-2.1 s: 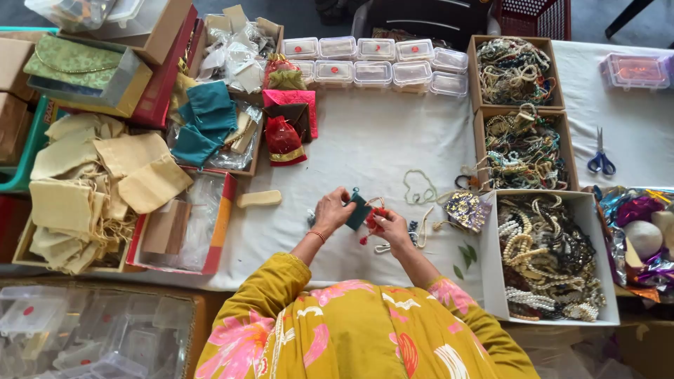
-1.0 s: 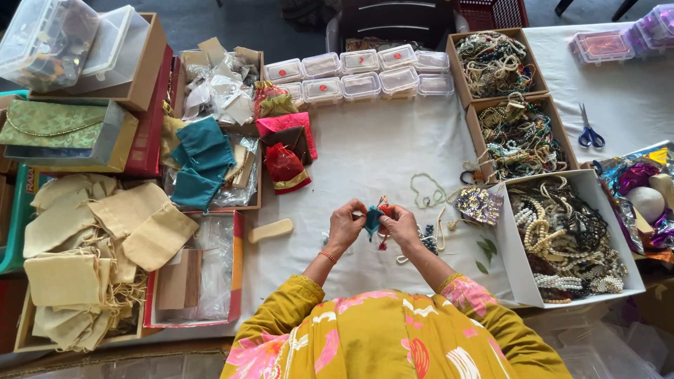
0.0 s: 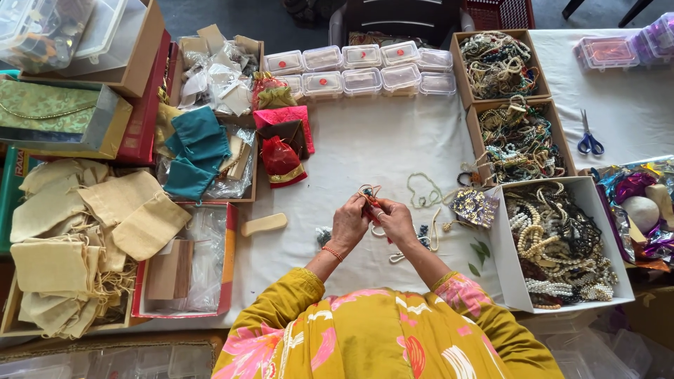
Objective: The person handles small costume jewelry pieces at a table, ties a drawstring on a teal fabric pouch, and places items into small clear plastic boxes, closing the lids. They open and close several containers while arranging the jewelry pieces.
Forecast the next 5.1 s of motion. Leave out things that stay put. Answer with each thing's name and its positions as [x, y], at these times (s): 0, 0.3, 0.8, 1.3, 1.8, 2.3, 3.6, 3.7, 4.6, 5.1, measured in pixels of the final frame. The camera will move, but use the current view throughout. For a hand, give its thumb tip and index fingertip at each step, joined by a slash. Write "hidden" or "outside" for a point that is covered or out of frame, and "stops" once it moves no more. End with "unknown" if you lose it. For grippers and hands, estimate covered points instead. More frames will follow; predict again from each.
teal drawstring pouch: [366, 197] [361, 194] [357, 190] [371, 194] [361, 195] [367, 192] [367, 203] [370, 207] [382, 199] [371, 200]
red beaded tassel jewelry: [371, 205] [371, 210] [372, 207] [387, 199] [363, 182] [378, 190] hidden hidden hidden hidden
left hand: [368, 211]/[367, 202] [368, 210]/[366, 200] [366, 212]/[367, 195] [373, 217]/[382, 198] [357, 205]/[356, 186] [365, 213]/[372, 194] [362, 208]/[367, 195] [363, 211]/[370, 202] [376, 221]/[383, 198] [369, 212]/[370, 189]
right hand: [373, 207]/[369, 201] [375, 209]/[370, 196] [374, 207]/[383, 195] [377, 203]/[383, 202] [367, 219]/[364, 216] [369, 208]/[372, 204] [375, 199]/[370, 188] [379, 196]/[377, 184] [378, 201]/[391, 183] [373, 202]/[374, 194]

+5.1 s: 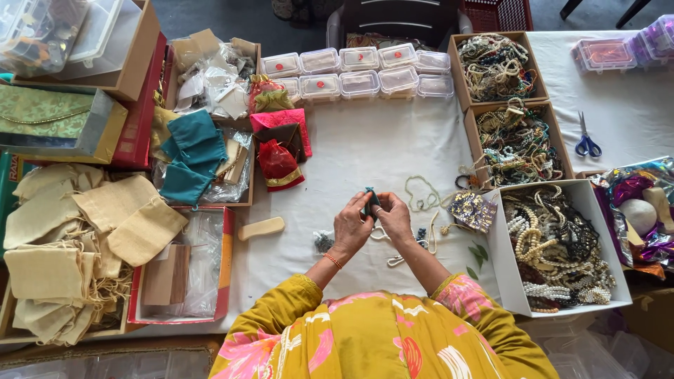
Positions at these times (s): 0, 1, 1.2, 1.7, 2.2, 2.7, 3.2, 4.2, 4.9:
teal drawstring pouch: [371, 203] [364, 204] [371, 208] [374, 217] [361, 215] [363, 217] [367, 206] [300, 192] [274, 195]
left hand: [368, 215]/[369, 192] [366, 213]/[365, 192] [369, 222]/[371, 199] [365, 208]/[363, 188] [354, 197]/[354, 195] [352, 199]/[360, 199] [333, 191]/[346, 198] [298, 188]/[298, 183] [273, 198]/[268, 181]
right hand: [372, 205]/[373, 197] [366, 205]/[364, 203] [374, 213]/[371, 206] [377, 213]/[371, 210] [381, 209]/[375, 208] [383, 209]/[379, 205] [396, 206]/[390, 209] [399, 211]/[394, 208] [397, 223]/[392, 222]

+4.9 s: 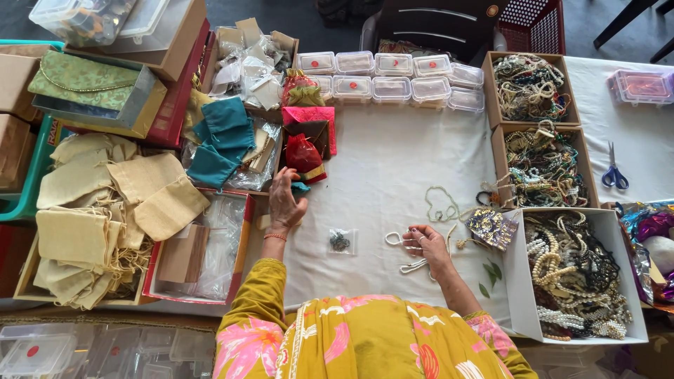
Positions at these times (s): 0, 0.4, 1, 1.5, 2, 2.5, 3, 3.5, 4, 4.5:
teal drawstring pouch: [299, 187] [302, 183] [295, 171] [296, 168] [294, 174] stops
teal drawstring pouch: [211, 167] [211, 167] [211, 167] [211, 167] [210, 162] [363, 200] [396, 210] [395, 216] [405, 223] [403, 221]
left hand: [296, 191]/[294, 173] [293, 181]/[302, 175] [297, 177]/[293, 175] [297, 168]/[294, 159] [230, 174]/[224, 167] [359, 193]/[357, 191] [389, 209]/[383, 213] [389, 216]/[383, 219] [386, 223]/[382, 217] [383, 220]/[393, 214]
right hand: [415, 231]/[410, 230] [413, 232]/[407, 231] [411, 237]/[406, 237] [411, 238]/[405, 238] [410, 236]/[405, 236] [391, 217]/[385, 218] [397, 214]/[393, 212] [390, 227]/[394, 209] [410, 226]/[411, 217] [428, 223]/[426, 220]

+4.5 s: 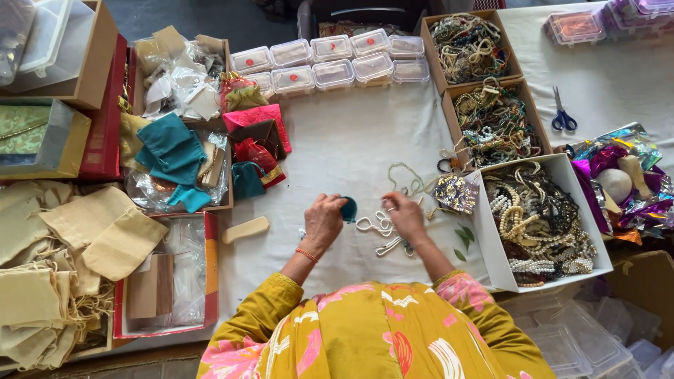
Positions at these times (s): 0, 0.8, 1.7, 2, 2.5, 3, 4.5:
teal drawstring pouch: [348, 208] [348, 212] [307, 201] [335, 210] [350, 216] [352, 217] [348, 223]
dark blue bead strand: [408, 245] [408, 245] [408, 245] [393, 228] [384, 220] [352, 227] hidden
white pearl necklace: [375, 223] [371, 224] [392, 200] stops
left hand: [337, 209]/[346, 202] [338, 211]/[345, 203] [297, 200]/[300, 190] [326, 209]/[330, 199] [342, 216]/[349, 207] [351, 221]/[356, 208] [347, 216]/[349, 212]
right hand: [385, 202]/[383, 200] [381, 233]/[383, 226] [411, 208]/[415, 200] [396, 232]/[404, 225] [398, 214]/[397, 213] [362, 217]/[361, 215] [358, 218]/[355, 218]

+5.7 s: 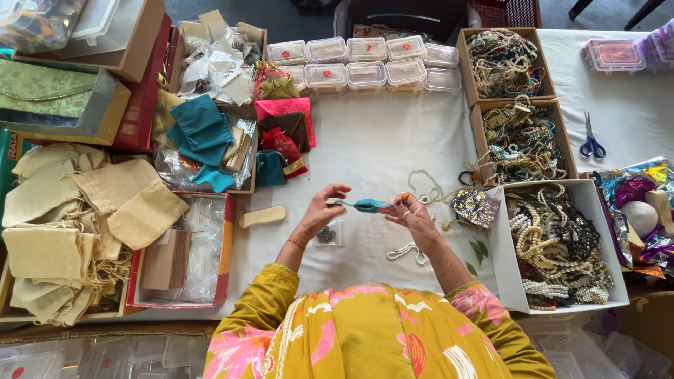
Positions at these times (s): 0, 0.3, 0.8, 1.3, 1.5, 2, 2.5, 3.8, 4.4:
teal drawstring pouch: [366, 205] [361, 217] [293, 159] [271, 140] [270, 146] [277, 153] stops
left hand: [343, 207]/[348, 190] [365, 227]/[368, 209] [290, 160]/[290, 150] [291, 158]/[282, 137] [297, 175]/[286, 148] [297, 233]/[296, 217] [333, 254]/[325, 233] [195, 329]/[186, 328] [196, 351]/[167, 363]
right hand: [397, 202]/[395, 204] [399, 200]/[396, 202] [407, 214]/[402, 212] [407, 225]/[401, 225] [405, 229]/[400, 229] [401, 236]/[398, 237] [402, 237]/[397, 238] [407, 233]/[402, 233] [388, 225]/[384, 226]

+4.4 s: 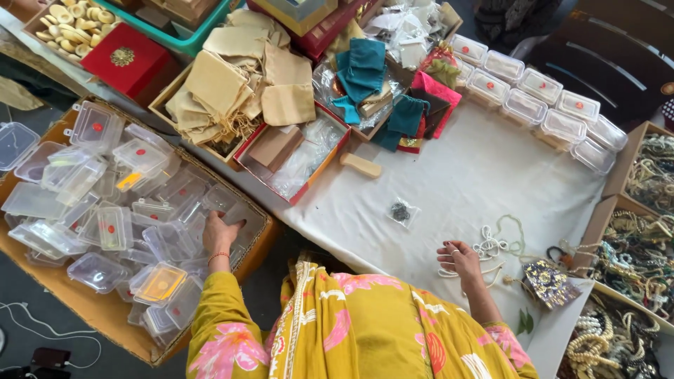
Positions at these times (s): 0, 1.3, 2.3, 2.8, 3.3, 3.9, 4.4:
cream drawstring pouch: [288, 105] [288, 105] [293, 106] [311, 107] [401, 224] [421, 234] [414, 220]
left hand: [243, 222]/[220, 214] [360, 150]/[361, 146] [276, 110]/[267, 91] [308, 118]/[303, 115] [396, 205]/[397, 205] [415, 225]/[416, 216] [407, 216]/[413, 210]
right hand: [450, 245]/[444, 243] [431, 247]/[427, 247] [432, 246]/[428, 248] [432, 246]/[428, 248] [421, 236]/[412, 233] [431, 241]/[424, 240] [454, 259]/[462, 255]

